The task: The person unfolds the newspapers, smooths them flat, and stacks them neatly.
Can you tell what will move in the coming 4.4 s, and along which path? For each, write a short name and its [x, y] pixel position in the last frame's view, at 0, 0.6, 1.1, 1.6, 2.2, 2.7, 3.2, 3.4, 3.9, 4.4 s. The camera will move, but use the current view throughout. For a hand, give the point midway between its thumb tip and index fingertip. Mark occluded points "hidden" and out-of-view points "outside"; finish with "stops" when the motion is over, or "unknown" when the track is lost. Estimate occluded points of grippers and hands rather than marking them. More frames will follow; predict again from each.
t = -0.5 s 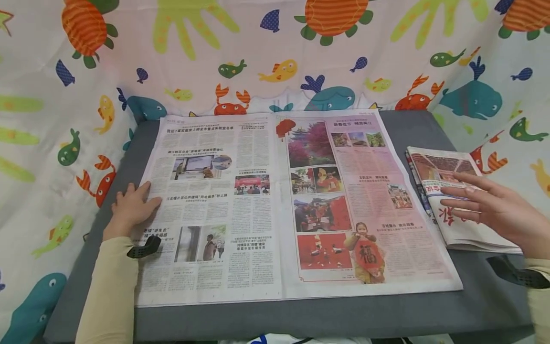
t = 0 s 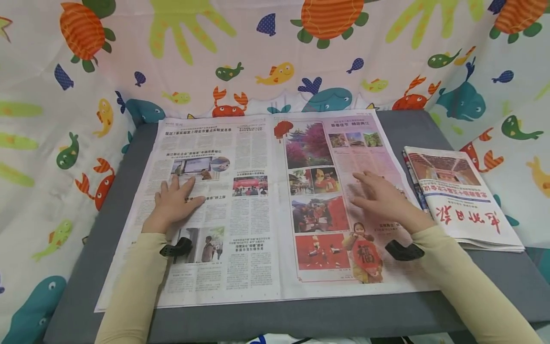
newspaper with red masthead and orange page: [458, 197] [458, 197] [458, 197] [458, 197] [458, 197] [458, 197] [459, 197] [459, 195] [431, 186] [330, 164]
right hand: [352, 186] [336, 183] [335, 183] unknown

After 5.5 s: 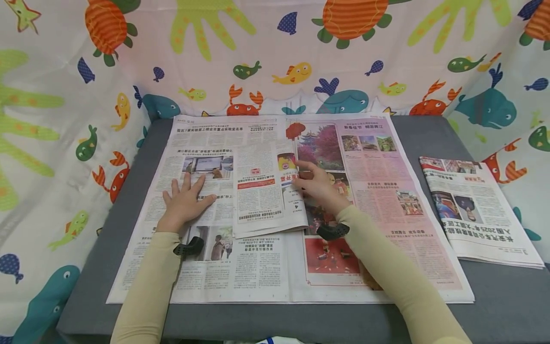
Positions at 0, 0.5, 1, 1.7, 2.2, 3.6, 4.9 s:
newspaper with red masthead and orange page: [270, 189] [270, 190] [269, 190] [270, 192] [270, 192] [270, 189] [292, 178]
left hand: [212, 184] [212, 185] [233, 195] [241, 206] [239, 203] [238, 205] [239, 199]
right hand: [296, 171] [294, 172] [262, 195] unknown

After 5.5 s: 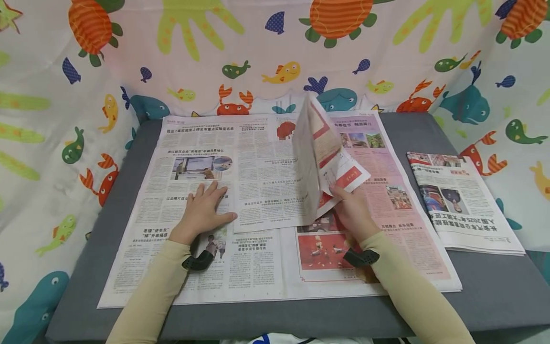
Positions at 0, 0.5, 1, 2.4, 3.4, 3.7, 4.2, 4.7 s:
newspaper with red masthead and orange page: [302, 175] [306, 182] [306, 181] [304, 180] [297, 187] [301, 182] [303, 178] [303, 178]
right hand: [333, 179] [379, 171] [397, 168] [308, 212] [311, 178] [304, 168] unknown

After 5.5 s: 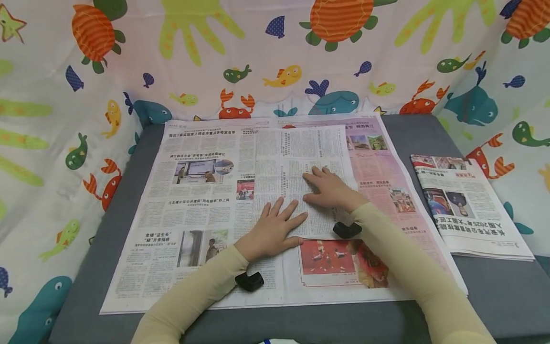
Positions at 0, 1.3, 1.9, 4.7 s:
newspaper with red masthead and orange page: [305, 181] [305, 179] [304, 178] [254, 181]
left hand: [307, 225] [305, 228] [302, 227] [202, 221]
right hand: [306, 185] [360, 189] [351, 189] [327, 191]

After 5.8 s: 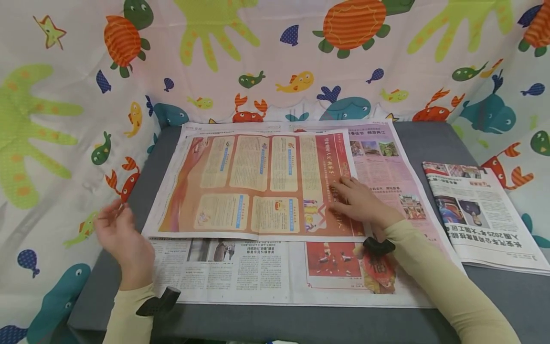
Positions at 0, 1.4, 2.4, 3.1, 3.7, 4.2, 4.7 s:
newspaper with red masthead and orange page: [260, 184] [263, 184] [264, 212] [279, 214] [290, 212] [296, 206] [296, 205]
right hand: [331, 193] [296, 219] [303, 192] [304, 183] [310, 179] [334, 195] [346, 202]

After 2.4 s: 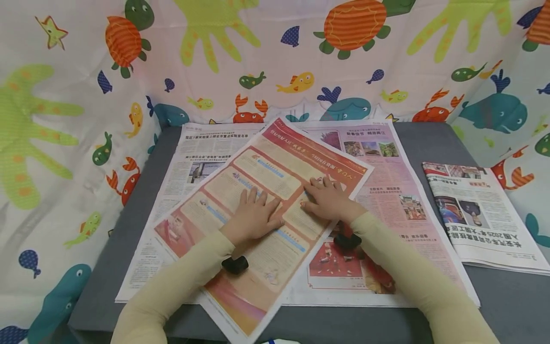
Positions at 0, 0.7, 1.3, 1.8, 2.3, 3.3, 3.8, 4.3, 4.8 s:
newspaper with red masthead and orange page: [265, 212] [279, 215] [291, 212] [296, 206] stops
left hand: [284, 207] [298, 214] [307, 209] unknown
right hand: [304, 192] [305, 183] [311, 179] [334, 195] [347, 202] [352, 205] [353, 205] [351, 204] [294, 209]

